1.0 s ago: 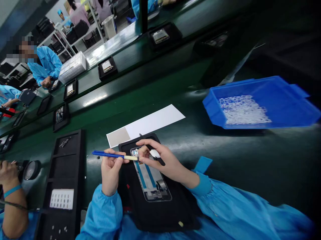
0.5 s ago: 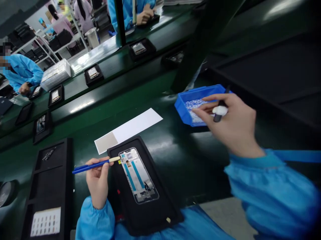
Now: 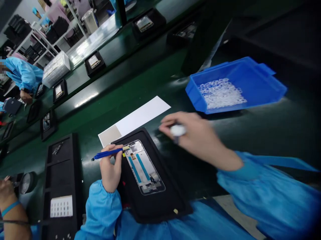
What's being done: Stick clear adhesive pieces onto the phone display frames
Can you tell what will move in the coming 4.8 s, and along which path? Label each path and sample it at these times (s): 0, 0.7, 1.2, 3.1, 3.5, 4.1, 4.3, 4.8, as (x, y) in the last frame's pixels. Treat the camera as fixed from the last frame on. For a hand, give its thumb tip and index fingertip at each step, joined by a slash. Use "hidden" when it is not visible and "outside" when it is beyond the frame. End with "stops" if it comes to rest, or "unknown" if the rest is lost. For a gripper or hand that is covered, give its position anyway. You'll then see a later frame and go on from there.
blue pen-shaped pressing tool: (110, 153) (123, 146) (125, 145) (134, 151) (122, 141) stops
black tweezers with white wrap: (177, 131) (146, 139) (146, 139) hidden hidden (123, 117) stops
left hand: (119, 151)/(114, 146) (130, 146)/(131, 143) (131, 145)/(133, 142) (127, 152)/(130, 142) (115, 145)/(117, 137) (124, 140)/(119, 133) stops
right hand: (165, 125)/(163, 123) (145, 142)/(139, 143) (145, 143)/(139, 143) unknown

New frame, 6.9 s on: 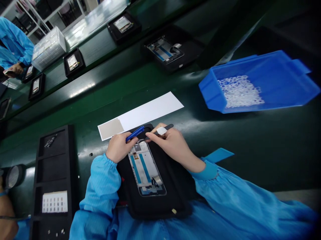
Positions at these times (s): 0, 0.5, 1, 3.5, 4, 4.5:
black tweezers with white wrap: (160, 131) (160, 131) (158, 133) (157, 140) (144, 136) (142, 135)
right hand: (147, 132)/(151, 137) (146, 132)/(151, 138) (146, 135)/(152, 139) (145, 140)/(135, 146) (135, 139)/(144, 148) (135, 141)/(137, 147)

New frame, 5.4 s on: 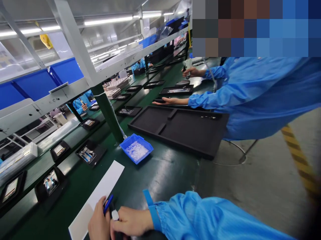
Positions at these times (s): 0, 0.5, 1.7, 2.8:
blue pen-shaped pressing tool: (107, 205) (108, 205) (93, 215) (70, 213)
left hand: (103, 208)/(104, 198) (104, 210)/(105, 198) (96, 199)/(100, 197) (74, 214)/(76, 214)
right hand: (116, 226)/outside (116, 228)/outside (111, 217)/(115, 225) (106, 232)/(114, 236)

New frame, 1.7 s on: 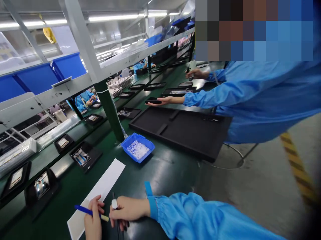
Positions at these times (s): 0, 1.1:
blue pen-shaped pressing tool: (91, 213) (68, 211)
black tweezers with white wrap: (115, 209) (114, 215)
left hand: (95, 197)/(99, 195) (72, 212)/(74, 211)
right hand: (109, 216)/(113, 223) (104, 230)/(112, 234)

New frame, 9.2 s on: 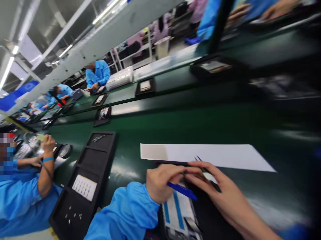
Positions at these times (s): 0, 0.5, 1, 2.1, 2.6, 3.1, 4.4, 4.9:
blue pen-shaped pressing tool: (180, 189) (169, 175) (135, 150) (151, 167) (154, 159) (152, 164) stops
black tweezers with white wrap: (209, 175) (206, 179) (208, 178) (202, 179) (213, 185) (213, 177) (208, 177) (212, 178)
left hand: (182, 177)/(187, 168) (181, 173)/(185, 170) (141, 153)/(142, 152) (156, 159)/(165, 173) (166, 161)/(157, 155) (170, 167)/(162, 162) (169, 167)/(166, 167) (167, 165)/(164, 166)
right hand: (187, 173)/(190, 167) (187, 174)/(185, 167) (186, 173)/(187, 167) (183, 176)/(181, 166) (190, 175)/(186, 168) (197, 179)/(187, 164) (189, 176)/(190, 167) unknown

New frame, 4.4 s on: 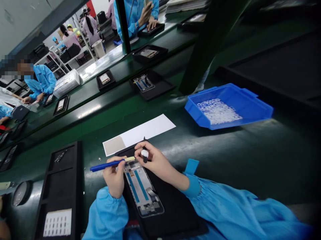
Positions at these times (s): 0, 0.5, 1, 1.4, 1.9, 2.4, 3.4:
blue pen-shaped pressing tool: (112, 164) (111, 163) (118, 168) (119, 172) (108, 161) (115, 159) (121, 163)
left hand: (121, 159)/(121, 159) (118, 159)/(119, 159) (127, 165)/(127, 162) (127, 168)/(129, 165) (117, 157)/(117, 157) (124, 158)/(122, 157) (130, 160)/(129, 159)

